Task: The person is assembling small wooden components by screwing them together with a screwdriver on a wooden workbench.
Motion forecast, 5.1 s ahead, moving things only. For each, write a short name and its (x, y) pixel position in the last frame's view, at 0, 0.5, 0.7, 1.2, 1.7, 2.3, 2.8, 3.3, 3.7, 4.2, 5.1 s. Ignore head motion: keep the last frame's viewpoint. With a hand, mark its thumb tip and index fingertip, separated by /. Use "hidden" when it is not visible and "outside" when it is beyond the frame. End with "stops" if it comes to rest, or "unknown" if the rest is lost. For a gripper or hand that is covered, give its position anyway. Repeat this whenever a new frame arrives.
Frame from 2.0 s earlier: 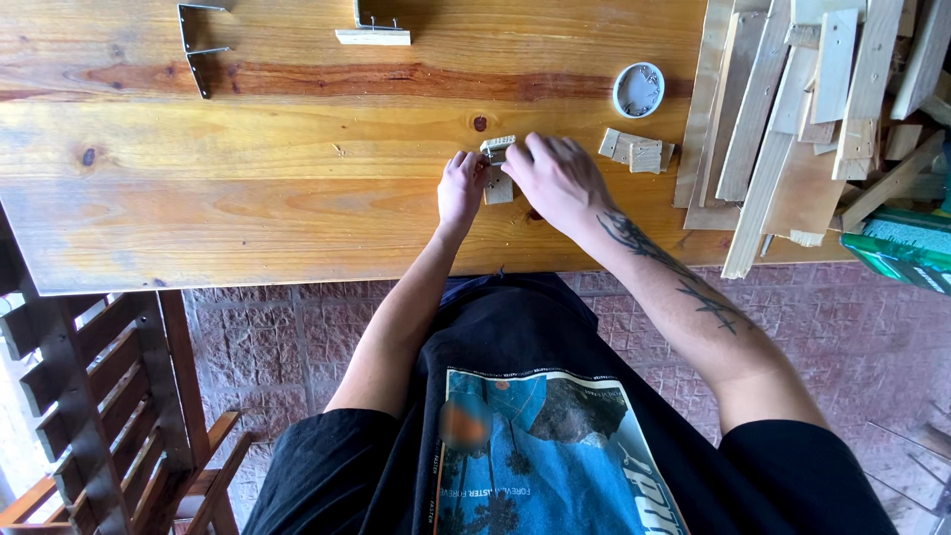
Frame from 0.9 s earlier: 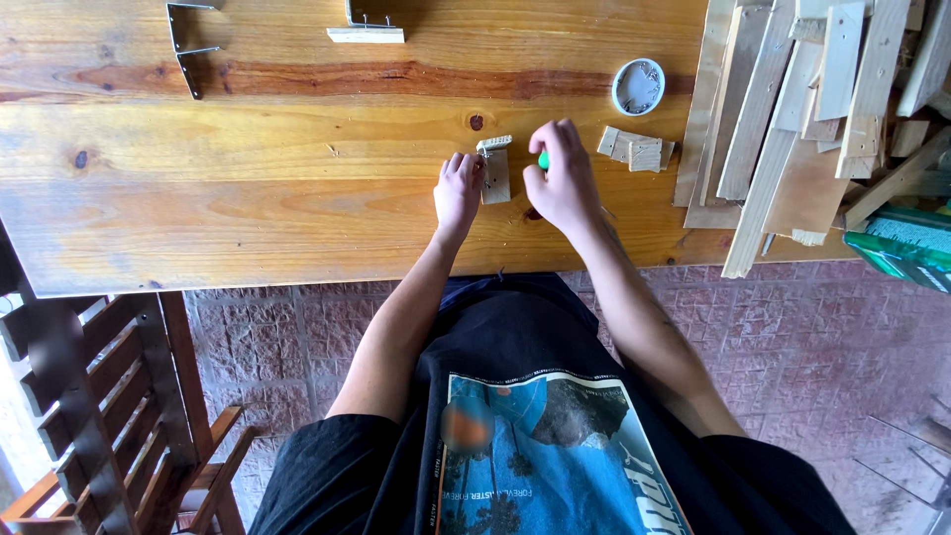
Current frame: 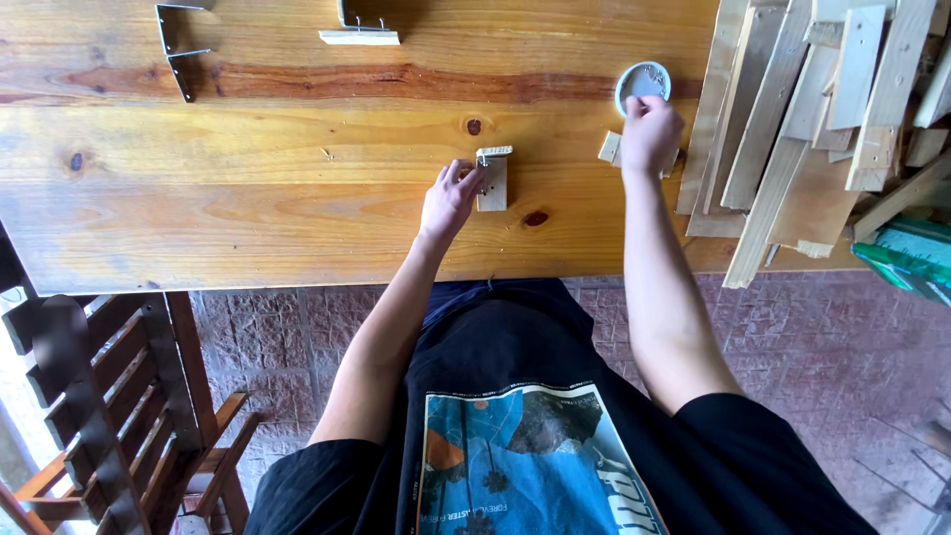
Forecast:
green-handled screwdriver: (557, 211) (563, 207) (554, 209) (561, 217) (568, 225) (601, 215) (633, 204) (503, 179) (494, 175) (496, 179) (466, 178)
small wooden block with holes: (492, 187) (499, 164) (500, 166) (496, 185) (496, 177) (613, 200) (625, 199) stops
small wooden block with holes: (495, 152) (489, 149) (488, 150) (483, 151) (470, 135) (420, 189) (464, 171) stops
metal angle bracket: (483, 166) (483, 164) (481, 163) (482, 173) (476, 169) (415, 207) (458, 194) (454, 183) stops
left hand: (483, 180)/(481, 179) (488, 184)/(485, 174) (487, 184)/(485, 176) (481, 182)/(475, 175) (472, 149)/(463, 147) (415, 192)/(412, 199) (462, 175)/(443, 176) (448, 169)/(452, 160) stops
right hand: (633, 98)/(631, 104) (494, 197)/(492, 187) (494, 195)/(488, 190) (642, 95)/(649, 90) (490, 197)/(520, 162) (622, 220)/(622, 190) (630, 220)/(634, 194) (501, 176)/(516, 170) (494, 172)/(512, 160) (495, 182)/(514, 170) (464, 174)/(491, 176)

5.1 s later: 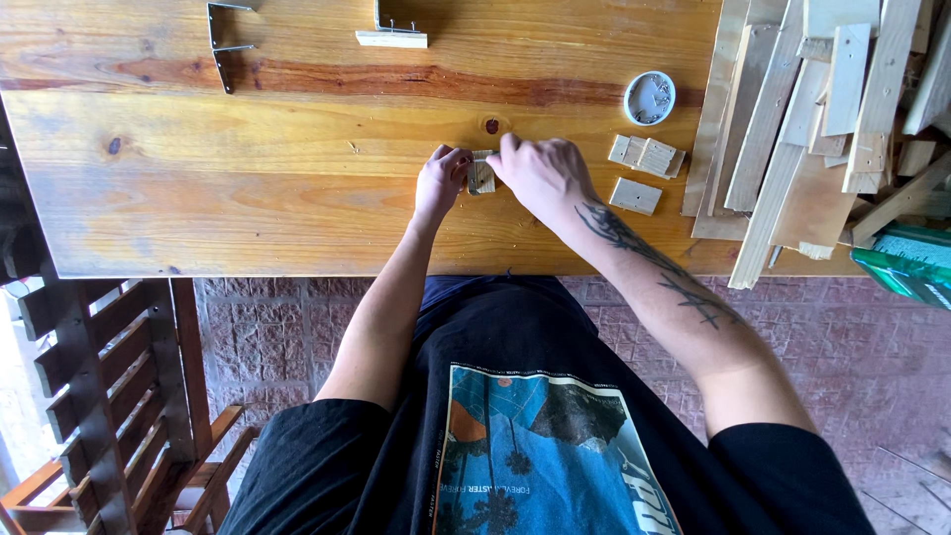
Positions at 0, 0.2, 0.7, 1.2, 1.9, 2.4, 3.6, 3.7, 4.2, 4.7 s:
green-handled screwdriver: (492, 158) (491, 152) (495, 159) (506, 144) (555, 123) (625, 103) (520, 194) (516, 194) (509, 199) (502, 200)
left hand: (468, 165)/(472, 156) (468, 165)/(471, 157) (468, 165)/(470, 157) (469, 166)/(468, 160) (469, 169)/(479, 150) (466, 191)/(463, 170) (486, 194)/(479, 186) stops
right hand: (490, 153)/(514, 157) (492, 163)/(491, 155) (495, 178)/(495, 165) (502, 154)/(496, 138) (540, 123)/(544, 124) (607, 100)/(616, 91) (512, 197)/(532, 185) (510, 198)/(532, 189) (504, 216)/(510, 198) (497, 215)/(495, 203)

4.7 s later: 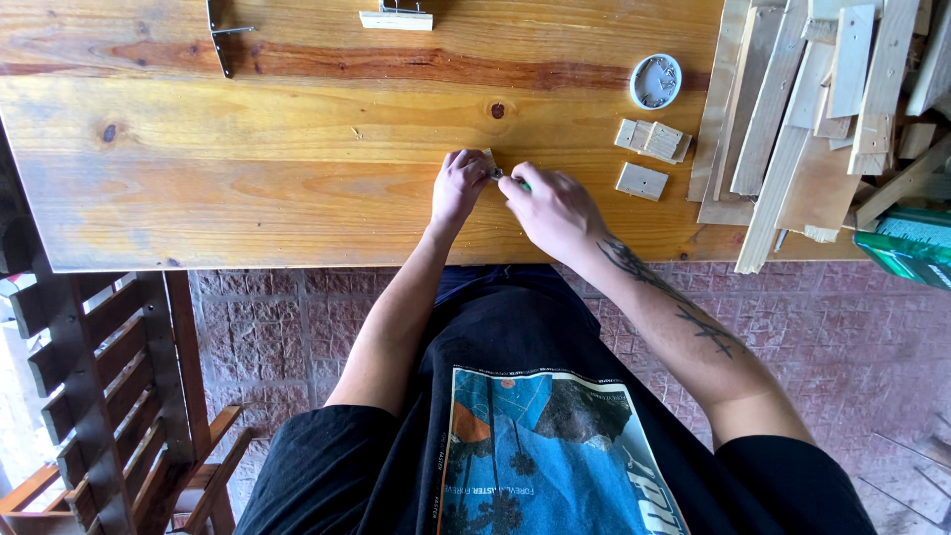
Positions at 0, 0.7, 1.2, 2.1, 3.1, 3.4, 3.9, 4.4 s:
green-handled screwdriver: (513, 181) (521, 167) (571, 200) hidden (578, 180) hidden hidden hidden
small wooden block with holes: (484, 159) (484, 159) (486, 158) (483, 163) (471, 161) (469, 161) (634, 172) (655, 178)
metal angle bracket: (493, 174) (494, 172) (499, 178) (507, 190) (237, 81) (227, 72) stops
left hand: (490, 181)/(485, 175) (491, 180)/(485, 173) (496, 169)/(493, 171) (502, 181)/(506, 161) (232, 87)/(226, 90) (244, 83)/(219, 83) (467, 156)/(468, 145) (530, 176)/(537, 168)
right hand: (508, 197)/(505, 185) (519, 160)/(509, 153) (507, 182)/(505, 183) (624, 77)/(626, 78) (494, 178)/(491, 124) (483, 175)/(468, 140) (624, 185)/(652, 174) (663, 163)/(647, 200)

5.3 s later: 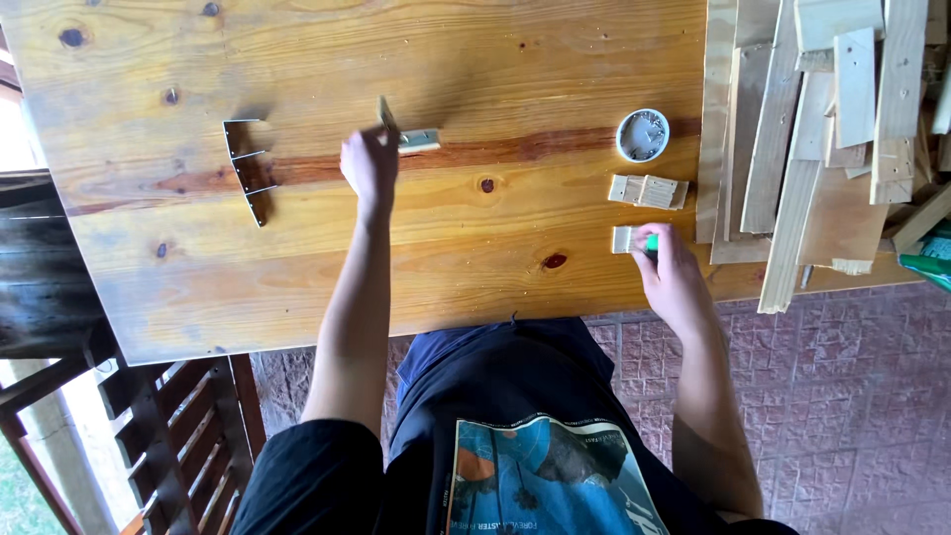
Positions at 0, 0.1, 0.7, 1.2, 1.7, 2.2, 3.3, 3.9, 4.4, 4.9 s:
green-handled screwdriver: (651, 245) (641, 238) (512, 235) (508, 242) (506, 246) (504, 240) (483, 253) (483, 243) (482, 241) (475, 239)
longer wooden block with holes: (413, 143) (431, 168) (467, 214) stops
small wooden block with holes: (386, 117) (412, 148) (453, 210) (458, 205) (458, 204) stops
metal angle bracket: (419, 164) (424, 170) (464, 223) stops
left hand: (391, 130)/(394, 136) (410, 157)/(411, 164) (473, 229)/(441, 211) (474, 221)/(437, 202) (474, 223)/(436, 198) (474, 223)/(439, 197) stops
right hand: (633, 254)/(639, 235) (620, 240)/(631, 227) (507, 238)/(522, 227) (505, 246)/(521, 236) (504, 249)/(523, 239) (502, 248)/(533, 238) (482, 268)/(483, 248) (483, 246)/(490, 239) (484, 247)/(492, 239) (478, 249)/(470, 242)

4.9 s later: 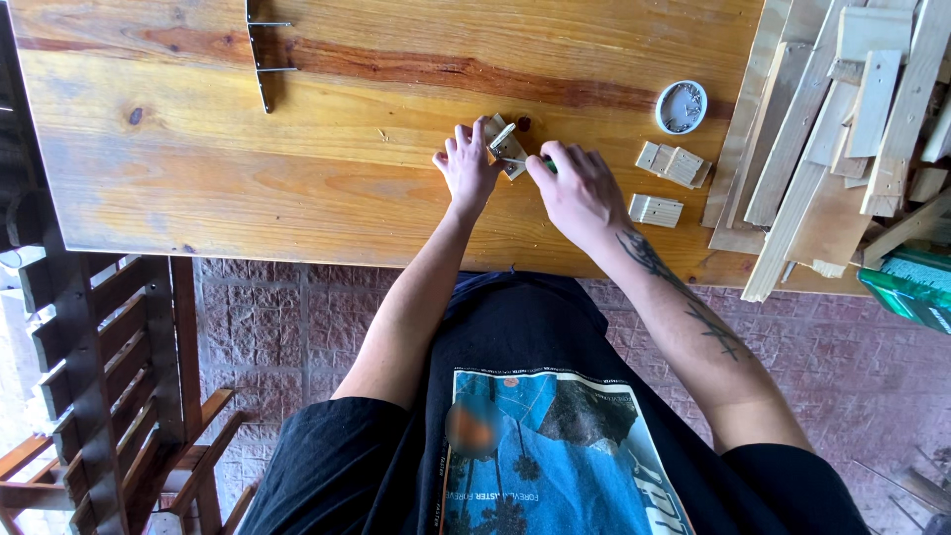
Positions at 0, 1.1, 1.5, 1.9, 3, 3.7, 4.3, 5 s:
green-handled screwdriver: (536, 163) (555, 177) (544, 182) (557, 173) (633, 128) (582, 181) (591, 208) (590, 176)
small wooden block with holes: (502, 137) (502, 138) (506, 142) (504, 146) (493, 141) (491, 130) (436, 157) (456, 168)
metal angle bracket: (499, 153) (497, 152) (497, 152) (496, 157) (503, 156) (506, 161) (448, 175) (457, 189)
left hand: (506, 166)/(485, 121) (495, 169)/(481, 124) (496, 170)/(484, 126) (503, 175)/(485, 126) (515, 171)/(489, 131) (499, 135)/(490, 128) (440, 167)/(425, 157) (447, 168)/(435, 157)
right hand: (537, 174)/(531, 166) (499, 167)/(513, 159) (504, 162)/(508, 162) (506, 161)/(505, 162) (620, 122)/(625, 121) (576, 177)/(576, 175) (550, 208)/(545, 203) (521, 166)/(544, 133)

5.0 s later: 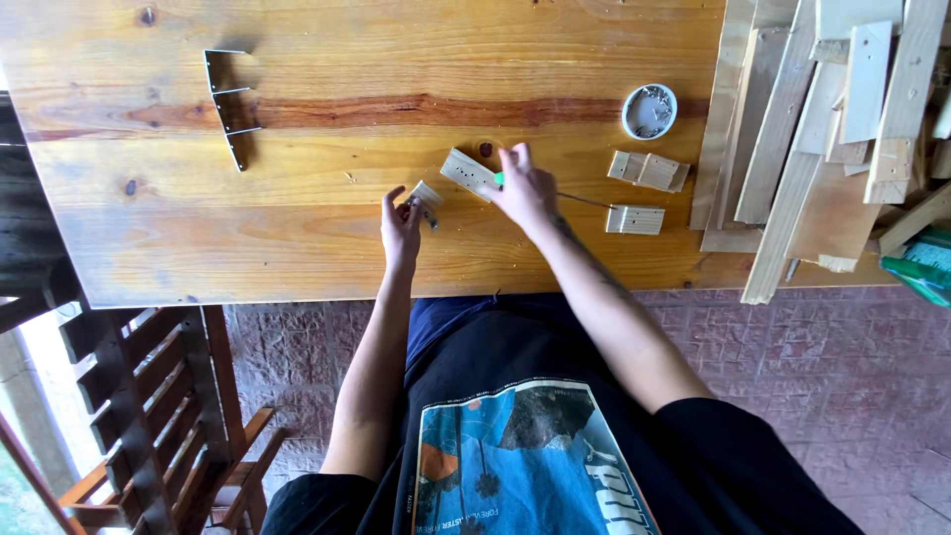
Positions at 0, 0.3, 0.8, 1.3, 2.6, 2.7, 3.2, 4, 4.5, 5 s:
green-handled screwdriver: (556, 193) (572, 217) (704, 253) (652, 216) (497, 199) (493, 199) (492, 203) (504, 228) stops
longer wooden block with holes: (470, 172) (508, 191) (631, 218) (645, 219) stops
small wooden block with holes: (425, 198) (443, 214) (479, 205) (488, 196) stops
metal angle bracket: (428, 218) (441, 236) (473, 226) (479, 214) stops
left hand: (415, 200)/(404, 190) (438, 218)/(434, 208) (479, 202)/(472, 193) (481, 200)/(472, 177) (477, 195)/(472, 189) stops
right hand: (485, 191)/(504, 155) (520, 211)/(523, 184) (646, 240)/(648, 207) (635, 217)/(647, 203) (491, 212)/(494, 205) (501, 220)/(488, 210) (474, 221)/(478, 197) (505, 227)/(512, 228) (507, 232)/(514, 232) (503, 235)/(517, 236)

